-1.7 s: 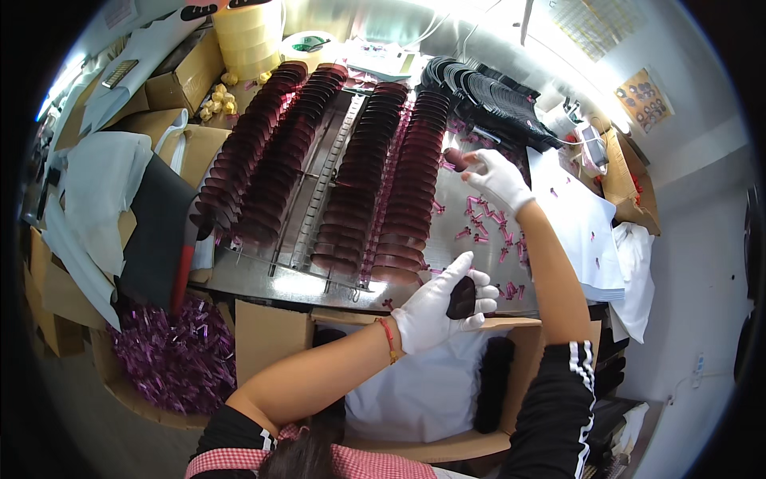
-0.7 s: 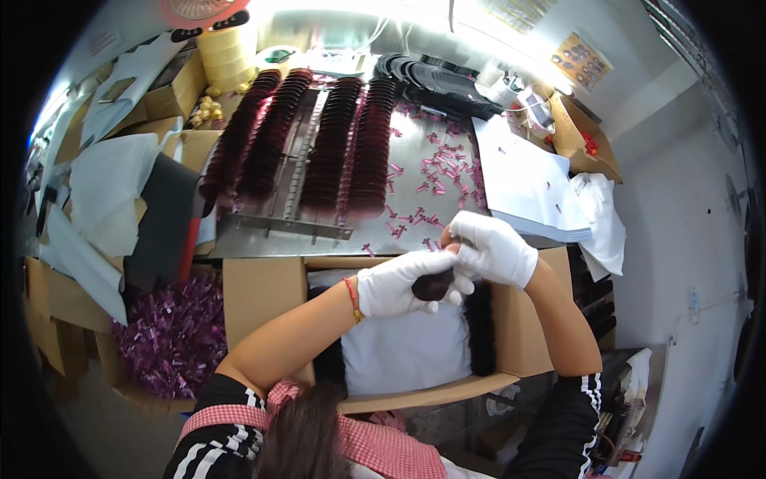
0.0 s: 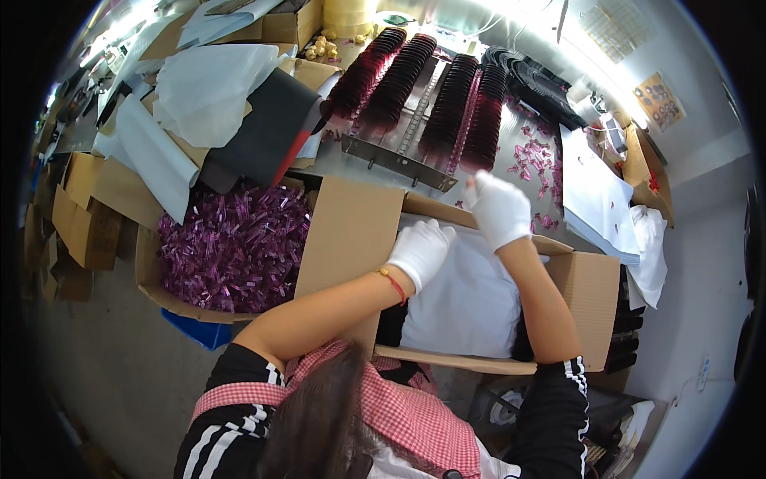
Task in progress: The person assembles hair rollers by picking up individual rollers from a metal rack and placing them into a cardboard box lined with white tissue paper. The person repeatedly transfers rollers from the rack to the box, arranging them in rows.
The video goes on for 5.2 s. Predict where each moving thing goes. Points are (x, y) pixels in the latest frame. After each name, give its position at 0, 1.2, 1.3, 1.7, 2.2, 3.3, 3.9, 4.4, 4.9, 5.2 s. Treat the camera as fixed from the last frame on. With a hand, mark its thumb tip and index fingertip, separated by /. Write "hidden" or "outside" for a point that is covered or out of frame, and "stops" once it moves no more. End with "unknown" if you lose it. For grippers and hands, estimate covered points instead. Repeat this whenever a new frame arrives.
metal rack with pink clips: (419, 117) (418, 111) (420, 110) (416, 111) (420, 109) (423, 99) stops
batch of dark red lenses: (485, 117) (486, 115) (486, 112) (482, 103) (470, 124) (471, 125) (474, 127) (477, 128) (477, 129) (476, 137)
left hand: (432, 241)/(434, 234) (427, 184)/(417, 164) (425, 187)/(415, 176) (407, 178)/(414, 172) (400, 185)/(414, 175) (449, 188)/(437, 117) (457, 179)/(440, 112) (465, 180)/(438, 113) stops
right hand: (467, 181)/(477, 190) (517, 140)/(509, 127) (516, 134)/(514, 124) (500, 106)/(513, 101) (490, 77)/(509, 72) (475, 69)/(469, 69) (465, 84)/(462, 85) (463, 106)/(470, 105) (473, 106)/(470, 108) (466, 126)/(463, 128)

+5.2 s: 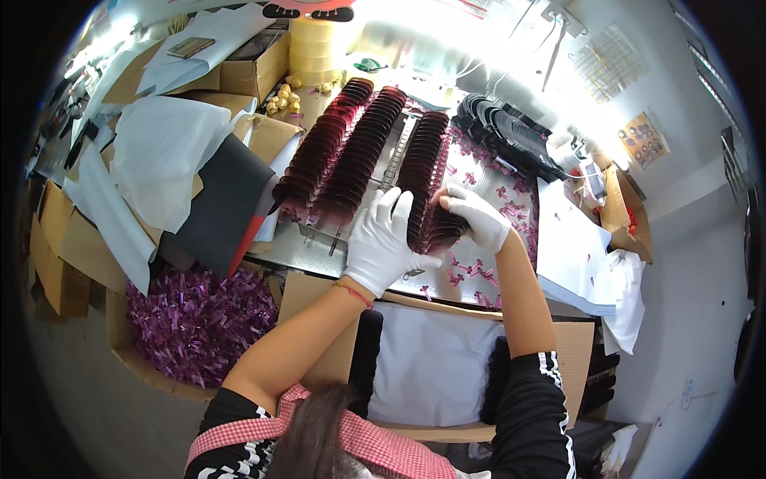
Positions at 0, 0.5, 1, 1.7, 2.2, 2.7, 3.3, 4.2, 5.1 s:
metal rack with pink clips: (389, 174) (386, 174) (379, 183) (379, 183) (379, 183) (379, 183) (379, 183) (430, 191) (412, 192)
batch of dark red lenses: (446, 223) (440, 238) (517, 327) (499, 335) (497, 337) (506, 334) hidden hidden hidden
batch of dark red lenses: (361, 153) (361, 153) (361, 153) (361, 153) (361, 153) (361, 153) (361, 153) (412, 156) (422, 178)
batch of dark red lenses: (321, 144) (321, 144) (321, 144) (321, 144) (321, 144) (321, 144) (321, 144) (365, 156) (354, 155)
left hand: (432, 261)/(404, 190) (424, 252)/(408, 188) (449, 307)/(465, 268) (482, 341)/(480, 325) (484, 338)/(485, 324) (495, 344)/(498, 313) (322, 233)/(290, 217) (398, 242)/(409, 231) (404, 239)/(393, 248)
right hand: (436, 204)/(433, 204) (426, 253)/(424, 235) (509, 339)/(500, 325) (499, 344)/(502, 324) (507, 335)/(498, 324) (514, 327)/(517, 328) (428, 331)/(426, 289) (430, 146)/(450, 137) (420, 78)/(430, 84)

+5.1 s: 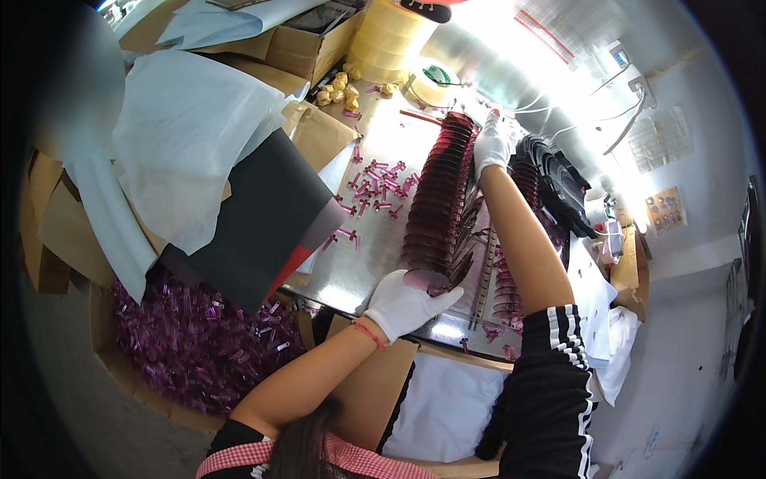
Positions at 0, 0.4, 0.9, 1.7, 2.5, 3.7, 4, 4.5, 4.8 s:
metal rack with pink clips: (479, 245) (478, 237) (481, 233) (476, 250) (479, 217) (462, 227) (462, 227) (462, 227) (460, 217)
batch of dark red lenses: (469, 216) (465, 208) (467, 208) (467, 237) (468, 277) (472, 454) (474, 451) hidden hidden
batch of dark red lenses: (436, 198) (430, 197) (429, 196) (431, 198) (438, 196) (438, 196) (438, 196) (438, 196) (411, 178)
left hand: (460, 293)/(439, 296) (458, 296)/(443, 296) (455, 290)/(441, 291) (457, 285)/(432, 278) (455, 284)/(431, 269) (459, 434)/(452, 440) (463, 433)/(460, 441) (386, 310)/(395, 292) (370, 190)/(373, 178)
right hand: (494, 109)/(496, 115) (457, 109)/(448, 102) (485, 154)/(469, 133) (466, 195)/(461, 193) (457, 284)/(450, 255) (458, 453)/(464, 443) (473, 452)/(476, 442) (444, 352)/(461, 336) (398, 279)/(444, 258)

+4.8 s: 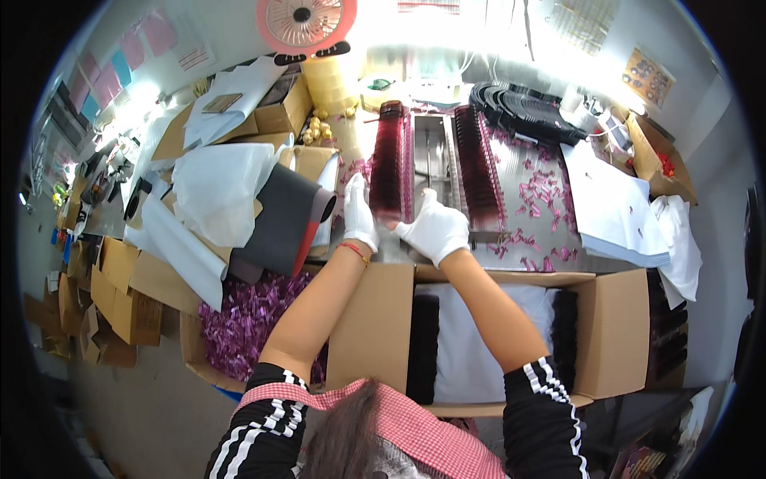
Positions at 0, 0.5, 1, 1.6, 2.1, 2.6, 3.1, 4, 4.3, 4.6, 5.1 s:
metal rack with pink clips: (437, 170) (452, 185) (455, 189) (461, 185) (461, 186) (463, 185) (469, 184) (472, 186) (468, 188) (473, 187) (475, 184)
batch of dark red lenses: (388, 159) (409, 170) (413, 170) (414, 164) (417, 159) (422, 164) (426, 176) (428, 158) (424, 171) (439, 192) (429, 212)
left hand: (361, 178)/(367, 172) (418, 170)/(383, 157) (433, 159)/(387, 144) (425, 165)/(379, 154) (438, 153)/(386, 140) (432, 138)/(382, 118) (435, 117)/(397, 94) (431, 118)/(437, 130) (431, 153)/(434, 148) (453, 199)/(459, 185) (430, 235)/(441, 218)
right hand: (397, 227)/(434, 203) (429, 244)/(440, 241) (442, 249)/(452, 251) (428, 225)/(449, 179) (439, 224)/(441, 180) (443, 227)/(441, 184) (445, 227)/(445, 186) (447, 228)/(449, 188) (443, 229)/(456, 189) (436, 228)/(467, 182) (437, 225)/(472, 172)

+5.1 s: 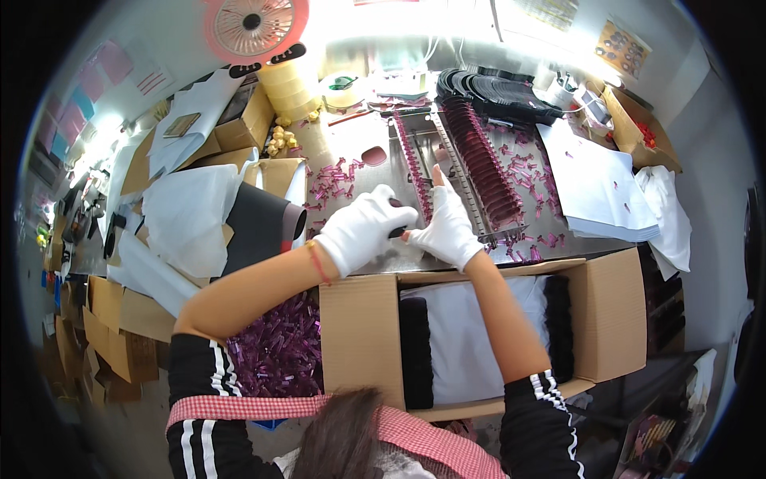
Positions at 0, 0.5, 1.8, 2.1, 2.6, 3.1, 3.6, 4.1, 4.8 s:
batch of dark red lenses: (396, 218) (322, 282) (378, 286) (445, 307) (462, 305) (421, 302) (410, 310) hidden hidden
batch of dark red lenses: (481, 162) (481, 162) (481, 162) (481, 162) (481, 162) (481, 162) (481, 162) (474, 155) (476, 146)
left hand: (401, 241)/(410, 222) (317, 270)/(326, 261) (359, 257)/(391, 255) (452, 309)/(466, 285) (454, 313)/(439, 290) (412, 293)/(420, 287) (414, 297)/(412, 291) (488, 196)/(485, 193) (499, 165)/(452, 146)
right hand: (407, 228)/(437, 167) (394, 215)/(397, 208) (406, 295)/(386, 264) (459, 323)/(455, 282) (447, 319)/(461, 298) (423, 308)/(427, 283) (411, 307)/(422, 281) (431, 239)/(432, 218) (401, 259)/(396, 243)

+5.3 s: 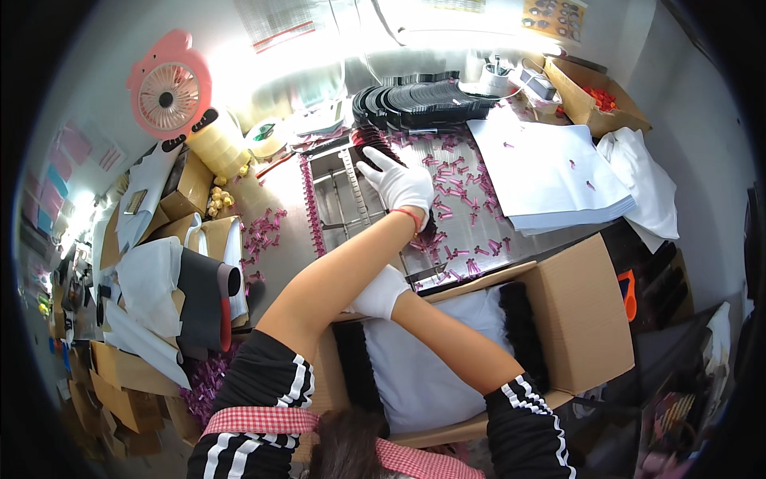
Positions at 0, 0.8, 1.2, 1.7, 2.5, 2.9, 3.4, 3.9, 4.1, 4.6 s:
metal rack with pink clips: (357, 216) (363, 227) (365, 217) (364, 226) (363, 232) (363, 232) (370, 207) (361, 224) stops
batch of dark red lenses: (393, 177) (397, 198) (399, 195) (399, 188) (394, 204) (398, 221) (425, 232) (316, 332) (294, 371) (251, 402)
left hand: (415, 157)/(362, 150) (379, 122)/(367, 114) (389, 117)/(382, 121) (383, 122)/(380, 129) (403, 172)/(401, 164) (415, 220)/(417, 210) (414, 247)/(428, 223) (295, 332)/(312, 302) (285, 363)/(294, 347) (266, 411)/(258, 401)
right hand: (337, 298)/(338, 286) (334, 311)/(354, 305) (343, 307)/(356, 303) (417, 239)/(426, 198) (417, 249)/(426, 208) (408, 247)/(427, 202) (414, 246)/(454, 204) (331, 363)/(300, 290) (309, 399)/(262, 328) (232, 388)/(246, 379)

